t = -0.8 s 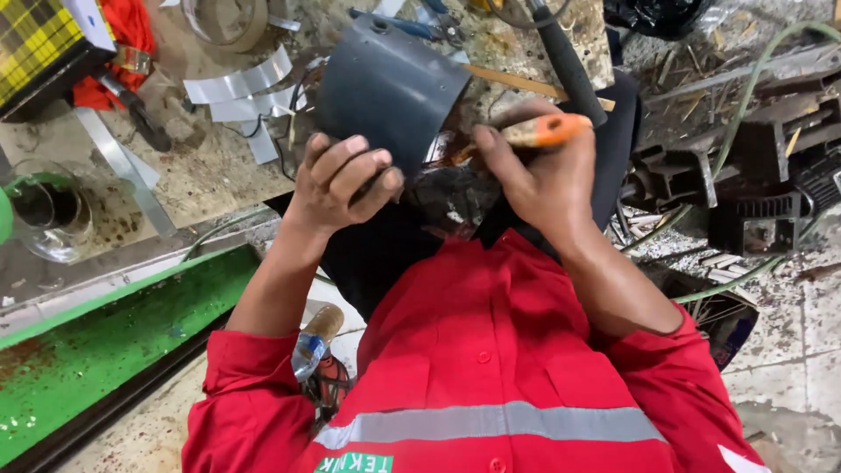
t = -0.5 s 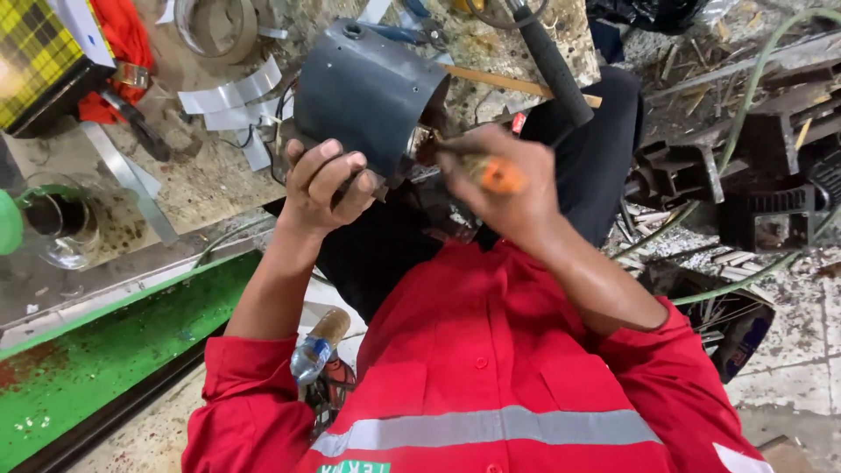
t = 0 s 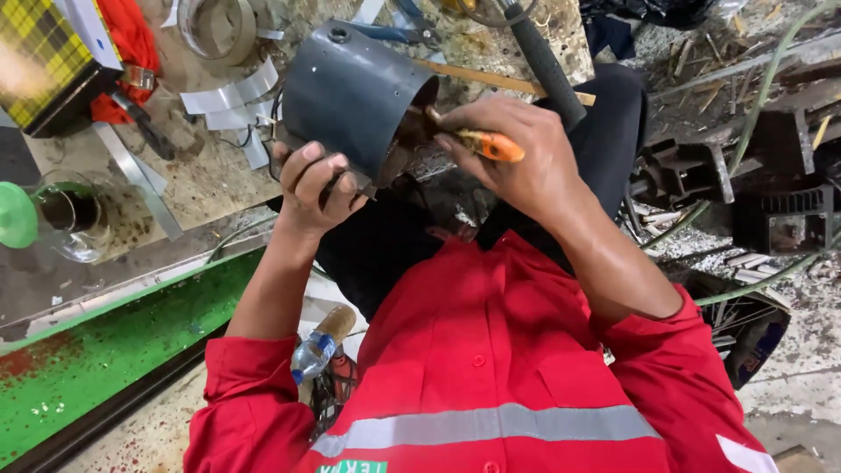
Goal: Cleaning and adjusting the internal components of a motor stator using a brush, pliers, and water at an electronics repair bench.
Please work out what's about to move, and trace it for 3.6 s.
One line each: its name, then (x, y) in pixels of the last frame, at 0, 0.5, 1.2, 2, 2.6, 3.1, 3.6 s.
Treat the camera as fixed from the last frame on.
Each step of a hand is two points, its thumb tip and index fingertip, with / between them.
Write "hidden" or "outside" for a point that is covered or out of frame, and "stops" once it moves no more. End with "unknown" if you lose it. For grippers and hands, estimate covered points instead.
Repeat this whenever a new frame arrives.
dark cylindrical motor stator with copper windings: (359, 101) (359, 101) (346, 88) (319, 101) (331, 113) stops
orange-handled brush: (473, 138) (464, 140) (617, 4) hidden hidden hidden hidden
hammer with black grip: (532, 47) (532, 47) (532, 47) (532, 47) outside outside outside
left hand: (368, 200)/(350, 175) (368, 199)/(346, 161) (368, 185)/(338, 111) (355, 176)/(231, 105) (359, 187)/(240, 109) (364, 180)/(239, 107) (364, 180)/(236, 110)
right hand: (434, 145)/(442, 127) (429, 160)/(423, 137) outside outside outside outside outside

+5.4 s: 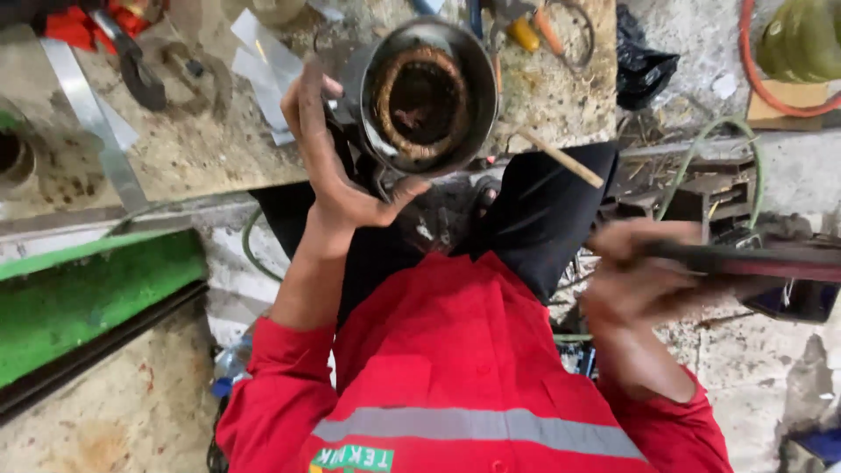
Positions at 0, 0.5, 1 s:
hammer with black grip: (769, 261) (720, 161) (612, 98)
right hand: (639, 247)/(620, 223) (644, 203)/(634, 195) (583, 173)/(620, 125)

